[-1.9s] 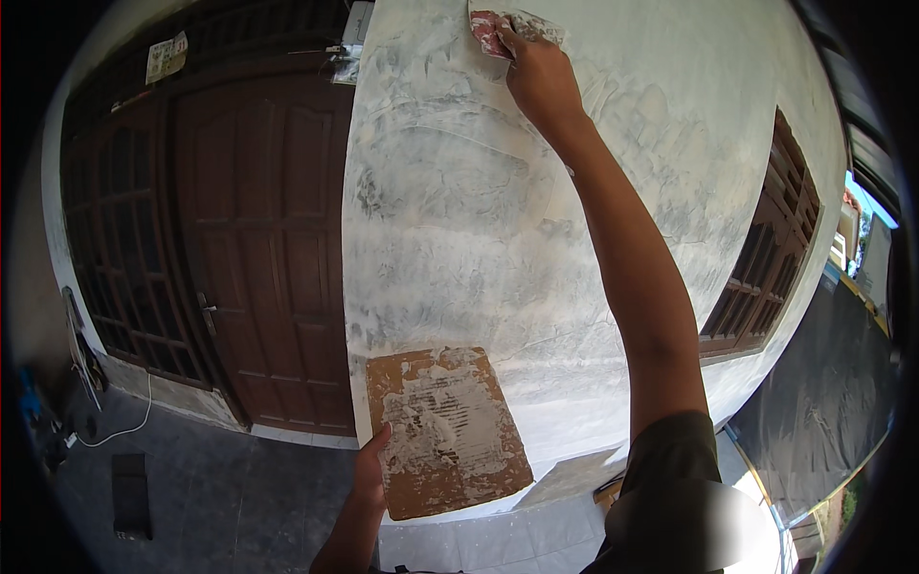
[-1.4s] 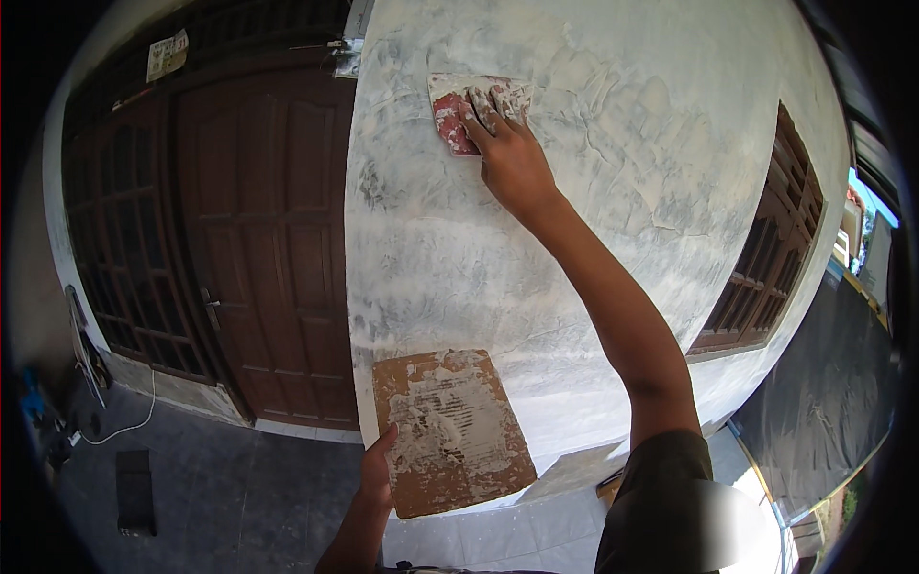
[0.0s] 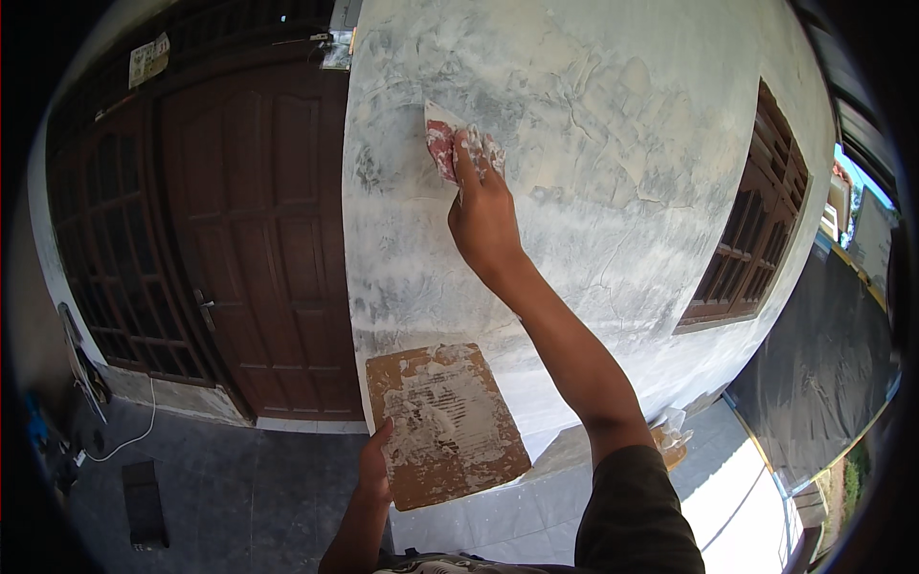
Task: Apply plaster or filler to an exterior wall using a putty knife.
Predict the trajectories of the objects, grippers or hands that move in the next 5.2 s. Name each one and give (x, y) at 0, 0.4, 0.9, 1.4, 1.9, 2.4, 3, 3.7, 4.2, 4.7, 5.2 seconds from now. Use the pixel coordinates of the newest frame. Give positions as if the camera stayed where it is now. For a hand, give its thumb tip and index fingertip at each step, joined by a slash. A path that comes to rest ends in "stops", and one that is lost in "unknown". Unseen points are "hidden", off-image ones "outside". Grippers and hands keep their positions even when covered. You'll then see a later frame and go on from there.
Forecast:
red plaster-covered putty knife: (459, 146) (457, 79) (453, 260) (511, 392) (514, 432) (497, 448) (533, 341) (540, 68) (514, 165) (513, 55) (451, 110)
brown plaster-smeared mixing board: (444, 425) (444, 426) (425, 430) (447, 438) (453, 440) (451, 440) (455, 428) (446, 428) (443, 425) (441, 430) (434, 433)
left hand: (389, 418)/(409, 410) (388, 420)/(405, 413) (372, 423)/(392, 415) (397, 432)/(419, 423) (407, 432)/(425, 424) (412, 426)/(430, 423) (403, 422)/(420, 414) (395, 424)/(407, 417) (392, 420)/(408, 412) (389, 425)/(404, 418) (383, 424)/(399, 418)
right hand: (468, 190)/(462, 139) (454, 123)/(446, 79) (475, 300)/(454, 262) (536, 391)/(520, 373) (529, 423)/(519, 404) (512, 438)/(497, 424) (552, 343)/(539, 311) (541, 101)/(529, 68) (520, 209)/(503, 167) (492, 82)/(508, 45) (432, 155)/(430, 108)

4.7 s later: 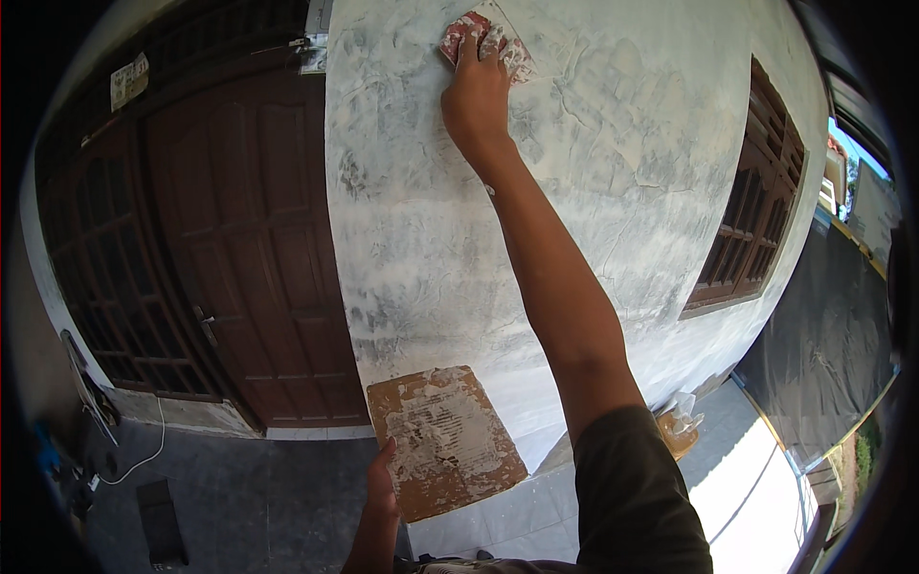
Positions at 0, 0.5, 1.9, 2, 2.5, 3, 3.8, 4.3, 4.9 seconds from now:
red plaster-covered putty knife: (485, 43) (423, 109) (511, 122) (502, 141) (533, 35) (425, 193) (492, 103) (442, 219) (416, 116)
brown plaster-smeared mixing board: (444, 441) (437, 444) (450, 447) (450, 446) (450, 451) (441, 458) (442, 454) (443, 460) (433, 461)
left hand: (390, 440)/(406, 431) (384, 440)/(401, 432) (398, 442)/(416, 432) (398, 442)/(415, 434) (397, 447)/(413, 438) (389, 454)/(408, 445) (390, 450)/(406, 442) (389, 457)/(408, 449) (380, 456)/(401, 447)
right hand: (465, 74)/(479, 33) (407, 160)/(400, 110) (518, 165)/(489, 122) (511, 182)/(480, 141) (534, 74)/(526, 17) (440, 236)/(401, 198) (496, 150)/(473, 95) (456, 255)/(426, 207) (404, 158)/(390, 109)

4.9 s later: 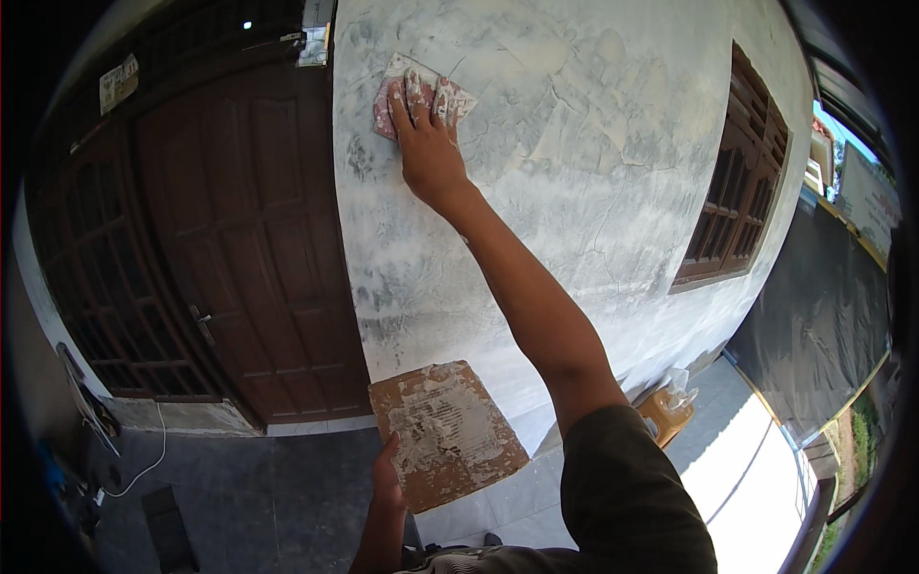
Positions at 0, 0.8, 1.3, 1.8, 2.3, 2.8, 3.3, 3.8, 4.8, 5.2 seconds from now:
red plaster-covered putty knife: (422, 100) (477, 351) (561, 419) (582, 439) (571, 416) (541, 388) (541, 400) (565, 371) (581, 22) (530, 25)
brown plaster-smeared mixing board: (445, 435) (440, 443) (515, 459) (556, 464) (544, 447) (519, 418) (514, 417) (525, 410) (513, 402) (497, 404)
left hand: (393, 433)/(412, 424) (391, 448)/(409, 437) (470, 470)/(480, 455) (520, 466)/(528, 458) (502, 444)/(516, 438) (489, 414)/(502, 408) (484, 410)/(501, 408) (484, 411)/(496, 405) (466, 404)/(477, 395) (451, 406)/(462, 398)
right hand: (410, 140)/(398, 94) (502, 360)/(478, 342) (577, 405)/(564, 394) (594, 429)/(581, 412) (590, 404)/(571, 391) (555, 404)/(548, 372) (556, 409)/(550, 381) (585, 366)/(569, 350) (586, 62)/(593, 19) (525, 65)/(523, 32)

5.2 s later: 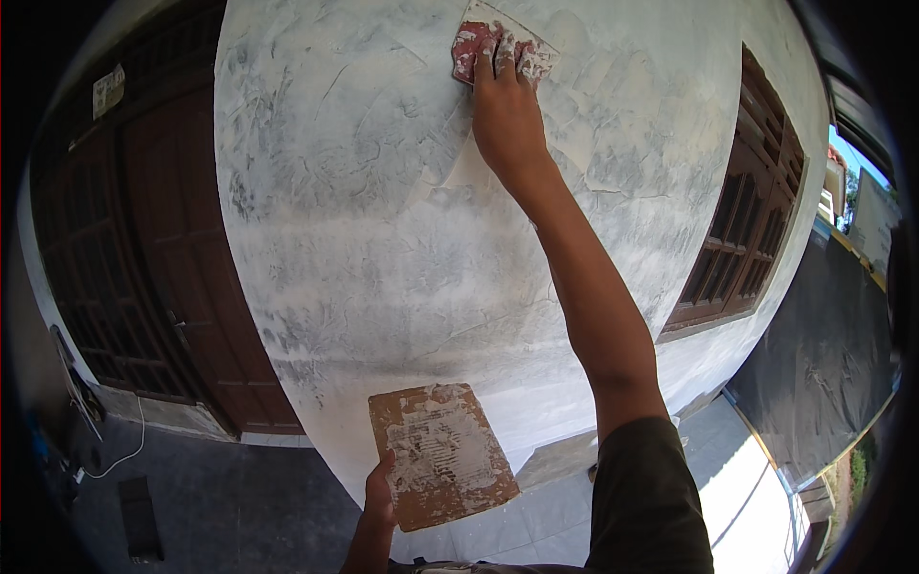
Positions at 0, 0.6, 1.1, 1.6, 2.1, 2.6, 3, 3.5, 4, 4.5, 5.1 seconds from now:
red plaster-covered putty knife: (500, 47) (455, 106) (417, 171) (413, 347) (483, 451) (564, 471) (602, 478) (645, 452) (667, 448) (630, 454) (606, 467)
brown plaster-smeared mixing board: (441, 455) (427, 455) (408, 464) (389, 473) (413, 484) (508, 482) (573, 469) (642, 433) (665, 435) (630, 442) (605, 456)
left hand: (391, 451)/(407, 443) (375, 448)/(393, 440) (356, 455)/(377, 448) (337, 463)/(360, 457) (361, 473)/(387, 466) (467, 486)/(485, 473) (550, 472)/(561, 462) (625, 428)/(635, 429) (655, 432)/(656, 434) (623, 437)/(616, 437) (599, 448)/(590, 449)
right hand: (491, 94)/(491, 56) (449, 161)/(445, 116) (409, 228)/(408, 185) (434, 375)/(420, 338) (512, 455)/(500, 432) (577, 476)/(587, 451) (627, 481)/(626, 470) (662, 462)/(672, 456) (688, 450)/(692, 450) (638, 480)/(644, 470) (611, 476)/(610, 455)

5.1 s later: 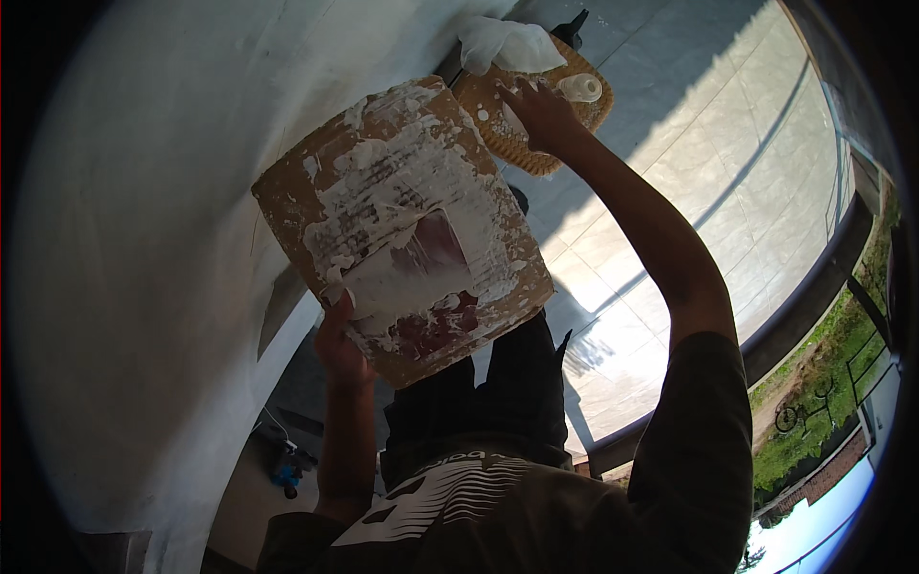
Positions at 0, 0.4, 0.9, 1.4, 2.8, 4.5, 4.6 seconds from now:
red plaster-covered putty knife: (415, 286) (412, 294) (400, 309) (387, 335) (358, 382) (340, 422) (341, 422)
brown plaster-smeared mixing board: (405, 232) (400, 241) (390, 259) (378, 287) (350, 335) (331, 382) (331, 382)
round plastic cup of plaster: (570, 128) (538, 130) (508, 133) (482, 156) (447, 221) (380, 374) (382, 370)
left hand: (340, 297)/(347, 258) (337, 305)/(354, 268) (330, 318)/(344, 282) (319, 345)/(331, 307) (295, 395)/(308, 364) (283, 435)/(295, 411) (282, 435)/(294, 410)
right hand: (532, 131)/(498, 89) (513, 146)/(494, 108) (489, 137)/(472, 109) (470, 159)/(447, 114) (444, 205)/(469, 166) (455, 258)/(467, 254) (453, 260)/(464, 254)

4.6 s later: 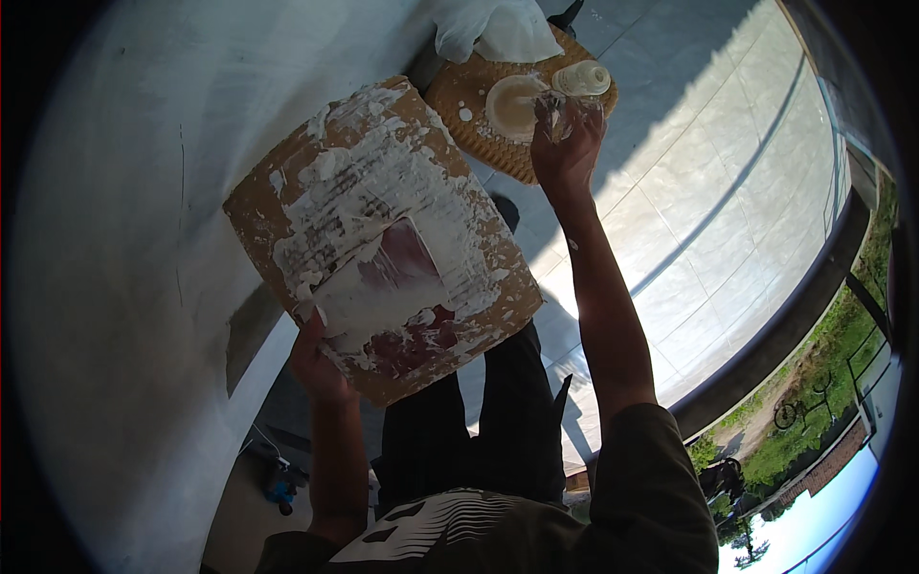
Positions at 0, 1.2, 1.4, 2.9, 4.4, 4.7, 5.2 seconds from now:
red plaster-covered putty knife: (389, 298) (373, 331) (374, 333) (373, 339) (373, 347) stops
brown plaster-smeared mixing board: (383, 240) (366, 276) (366, 276) (365, 283) stops
round plastic cup of plaster: (518, 106) (502, 131) (502, 131) (496, 143) (479, 141) (478, 141) (471, 139)
left hand: (304, 314)/(326, 284) (293, 347)/(311, 316) (293, 349)/(312, 317) (292, 356)/(310, 324) (291, 360)/(313, 329) stops
right hand: (536, 112)/(549, 106) (515, 140)/(528, 122) (521, 139)/(532, 129) (516, 154)/(530, 137) (503, 156)/(515, 136) (502, 149)/(517, 131) (493, 149)/(502, 132)

